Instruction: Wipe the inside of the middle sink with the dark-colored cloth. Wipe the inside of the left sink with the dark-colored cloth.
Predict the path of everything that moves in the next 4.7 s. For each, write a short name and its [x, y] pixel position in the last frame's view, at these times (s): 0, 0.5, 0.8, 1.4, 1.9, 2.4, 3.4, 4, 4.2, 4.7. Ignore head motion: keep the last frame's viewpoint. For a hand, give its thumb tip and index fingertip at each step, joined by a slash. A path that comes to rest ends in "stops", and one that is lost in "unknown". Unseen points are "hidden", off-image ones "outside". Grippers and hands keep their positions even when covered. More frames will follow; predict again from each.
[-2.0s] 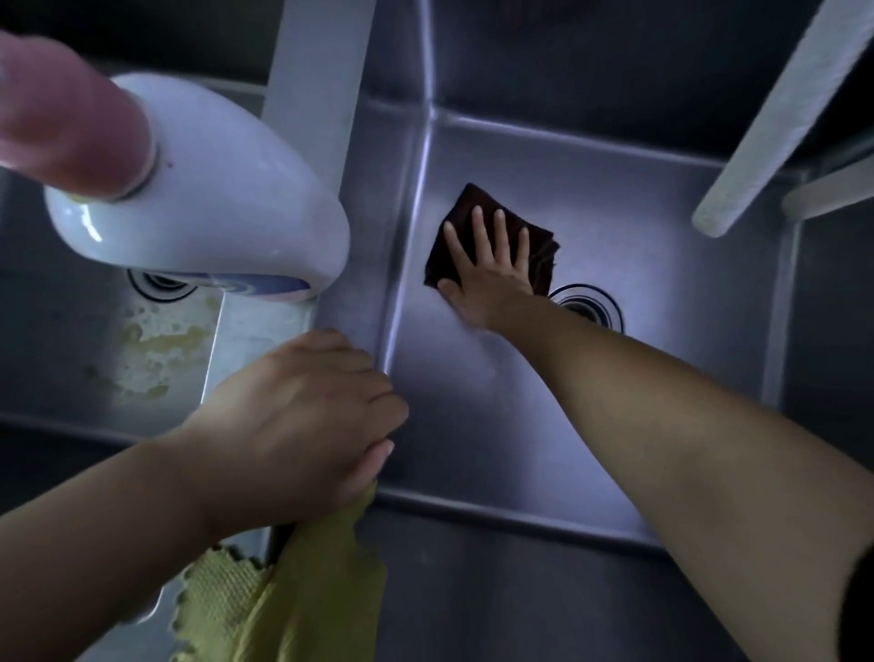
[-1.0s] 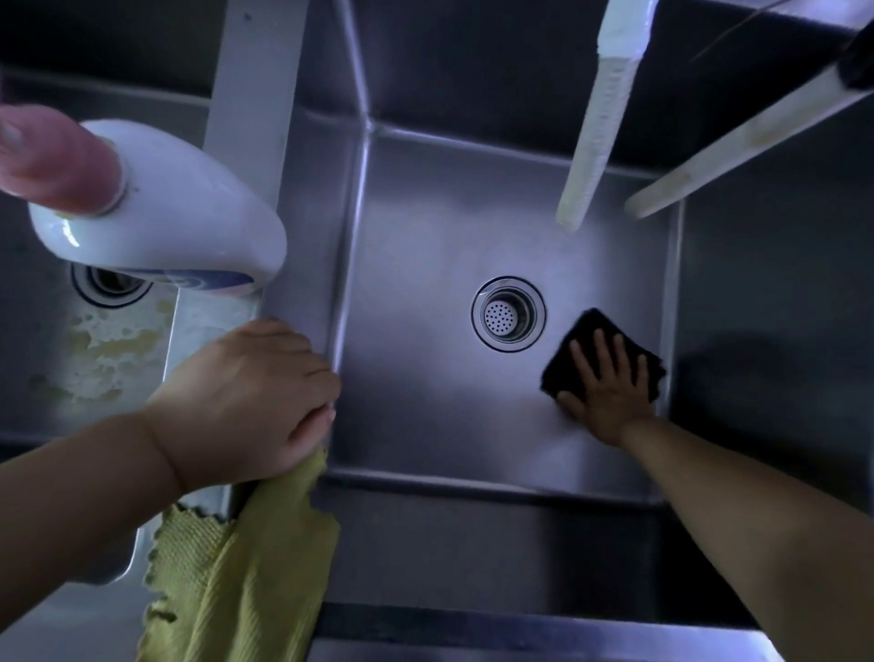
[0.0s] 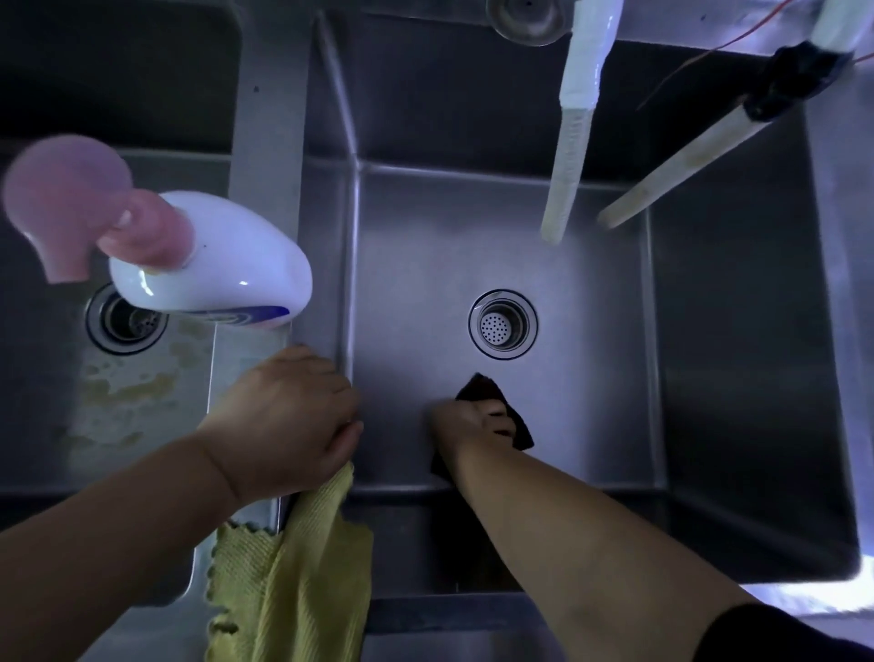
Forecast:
dark brown cloth: [485, 416] [439, 422] [458, 447] outside outside outside [130, 353] [203, 384] [222, 348] [251, 228]
left hand: [351, 422]/[326, 432] [352, 432]/[322, 443] [426, 458]/[408, 397] outside unknown
right hand: [450, 412]/[493, 413] [442, 416]/[449, 394] [463, 468]/[467, 423] outside outside outside [179, 383]/[183, 362] [183, 385]/[225, 347] [204, 350]/[238, 312] [229, 228]/[258, 191]

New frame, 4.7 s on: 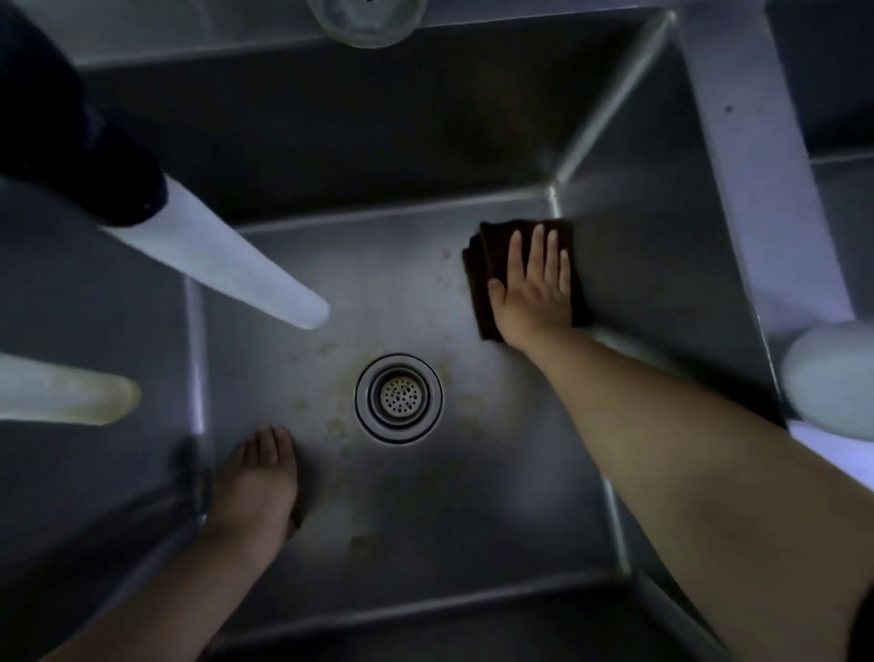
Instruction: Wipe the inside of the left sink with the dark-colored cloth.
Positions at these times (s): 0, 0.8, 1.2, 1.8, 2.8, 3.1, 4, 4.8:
dark brown cloth: [519, 276] [486, 437] [479, 405] [454, 258] [516, 236] [431, 255] [329, 382] [260, 279]
left hand: [287, 508]/[274, 415] [289, 521]/[274, 421] [288, 518]/[273, 419] [290, 512]/[277, 418] [295, 512]/[274, 417] [293, 514]/[272, 417] [222, 585]/[208, 533] [52, 612]/[6, 640]
right hand: [495, 280]/[522, 233] [459, 457]/[471, 401] [448, 418]/[458, 363] [412, 266]/[441, 215] [493, 233]/[526, 195] [388, 247]/[431, 206] [316, 401]/[302, 352] [231, 298]/[226, 244]

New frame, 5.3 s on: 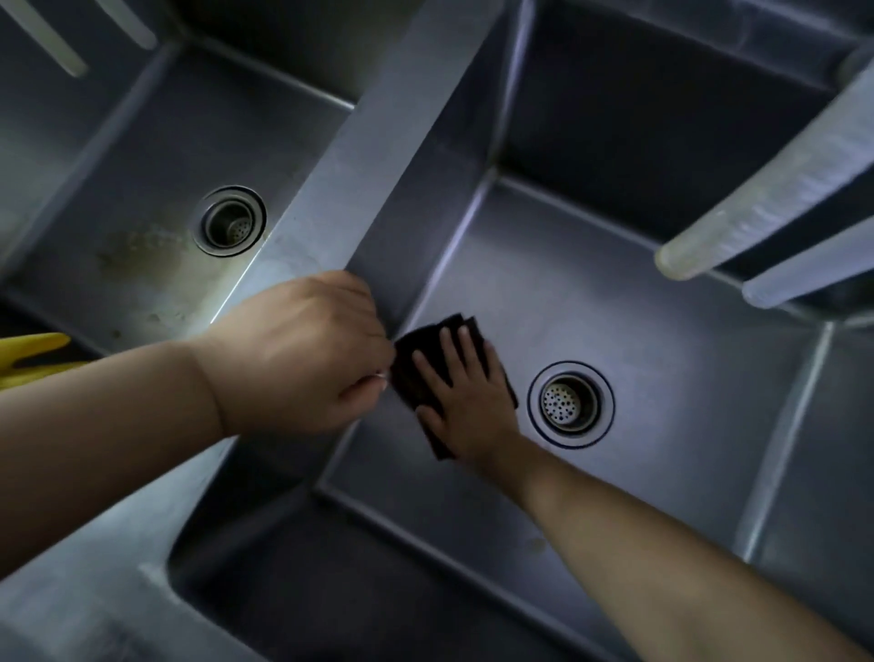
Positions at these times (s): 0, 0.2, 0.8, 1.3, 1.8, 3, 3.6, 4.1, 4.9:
dark brown cloth: [448, 378] [424, 466] [517, 317] [414, 411] [481, 523] [514, 541] [481, 436] [615, 487] [510, 373]
left hand: [381, 370]/[354, 372] [382, 370]/[350, 375] [384, 362]/[348, 368] [381, 363]/[348, 370] [382, 365]/[351, 372] [374, 373]/[345, 372] [383, 376]/[343, 375] [384, 392]/[353, 372] [441, 437]/[470, 381]
right hand: [424, 411]/[421, 354] [412, 506]/[392, 454] [495, 328]/[508, 281] [384, 438]/[378, 383] [478, 565]/[454, 509] [508, 589]/[485, 529] [450, 465]/[461, 402] [589, 511]/[605, 450] [485, 394]/[506, 340]

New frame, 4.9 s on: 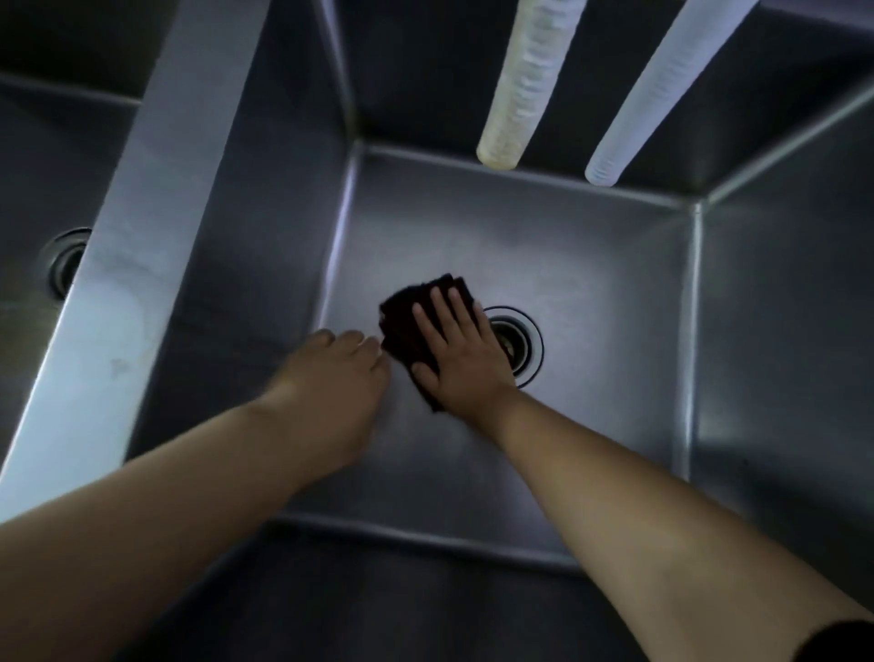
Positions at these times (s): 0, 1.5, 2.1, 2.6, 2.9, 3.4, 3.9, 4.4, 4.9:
dark brown cloth: [434, 334] [607, 391] [457, 475] [579, 481] [619, 396] [633, 354] [577, 377] [504, 353] [515, 356]
left hand: [375, 418]/[389, 353] [357, 471]/[386, 379] [357, 468]/[387, 378] [361, 478]/[388, 379] [361, 474]/[387, 377] [365, 476]/[389, 377] [365, 457]/[390, 374] [362, 467]/[390, 374] [423, 437]/[419, 369]
right hand: [416, 363]/[420, 304] [585, 418]/[601, 357] [455, 541]/[438, 467] [571, 534]/[563, 456] [588, 419]/[622, 362] [598, 366]/[637, 321] [545, 393]/[567, 346] [470, 360]/[486, 349] [482, 362]/[477, 357]

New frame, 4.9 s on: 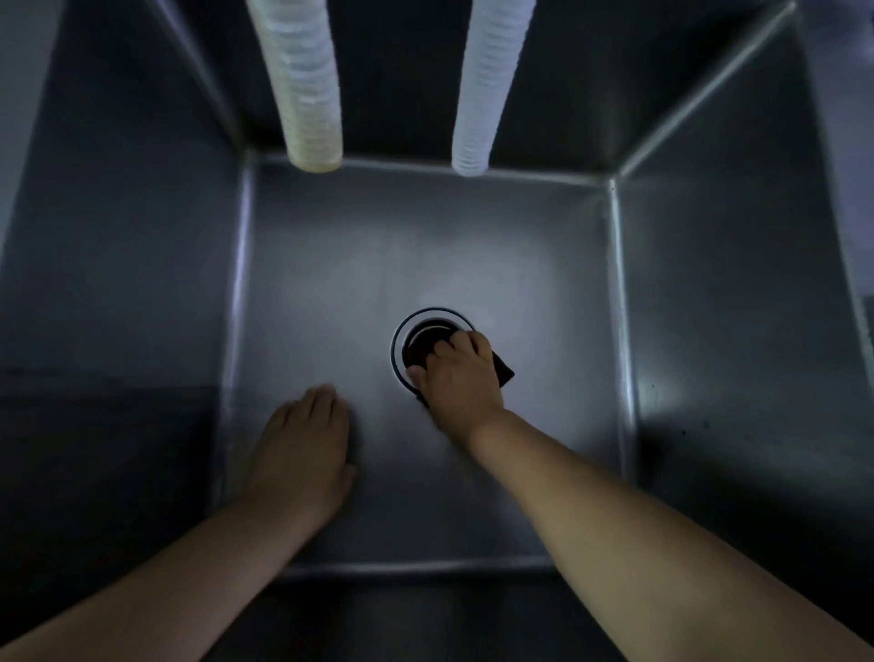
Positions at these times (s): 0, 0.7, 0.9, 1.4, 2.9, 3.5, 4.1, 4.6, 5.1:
dark brown cloth: [451, 358] [453, 346] [454, 344] [463, 348] [467, 350] [515, 287] [330, 248] [547, 214] [573, 278]
left hand: [359, 461]/[347, 388] [408, 435]/[421, 354] [408, 434]/[421, 353] [407, 433]/[417, 350] [412, 437]/[418, 349] [344, 467]/[326, 368] [347, 464]/[327, 364] [348, 467]/[326, 365] [343, 472]/[326, 370]
right hand: [416, 370]/[413, 364] [422, 377]/[414, 358] [412, 389]/[423, 351] [404, 385]/[427, 373] [414, 376]/[429, 366] [486, 303]/[504, 256] [313, 269]/[303, 219] [533, 221]/[543, 173] [554, 293]/[582, 250]

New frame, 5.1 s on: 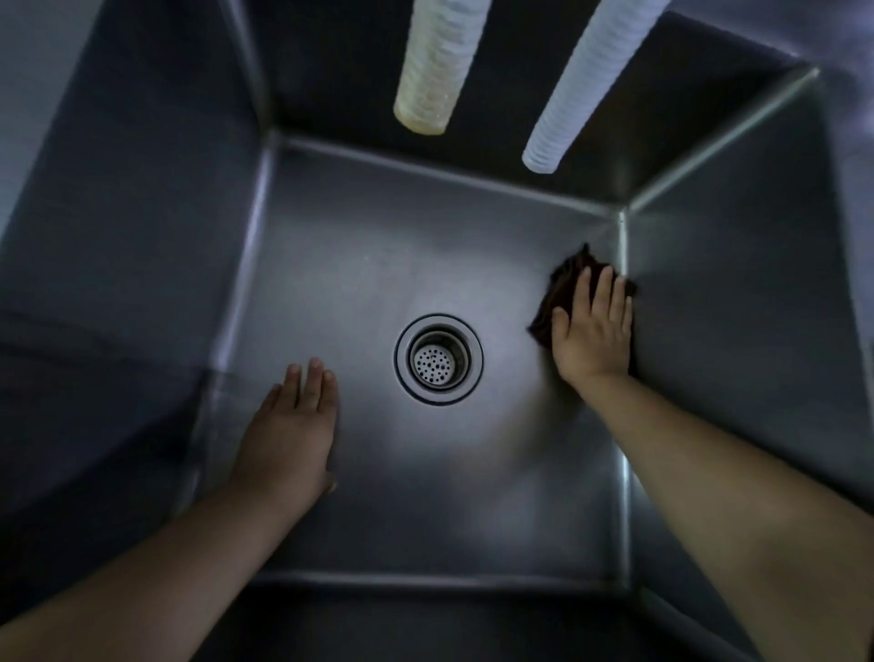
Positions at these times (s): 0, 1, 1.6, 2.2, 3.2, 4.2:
dark brown cloth: [580, 300] [346, 413] [464, 245] [346, 202] [346, 515] [450, 466]
left hand: [334, 472]/[328, 364] [121, 330]/[117, 307] [131, 308]/[104, 329] [98, 332]/[88, 345] [81, 308]/[83, 321] [84, 307]/[86, 320]
right hand: [560, 312]/[591, 274] [335, 458]/[310, 391] [432, 246]/[466, 205] [306, 210]/[320, 155] [376, 568]/[316, 532] [469, 523]/[422, 468]

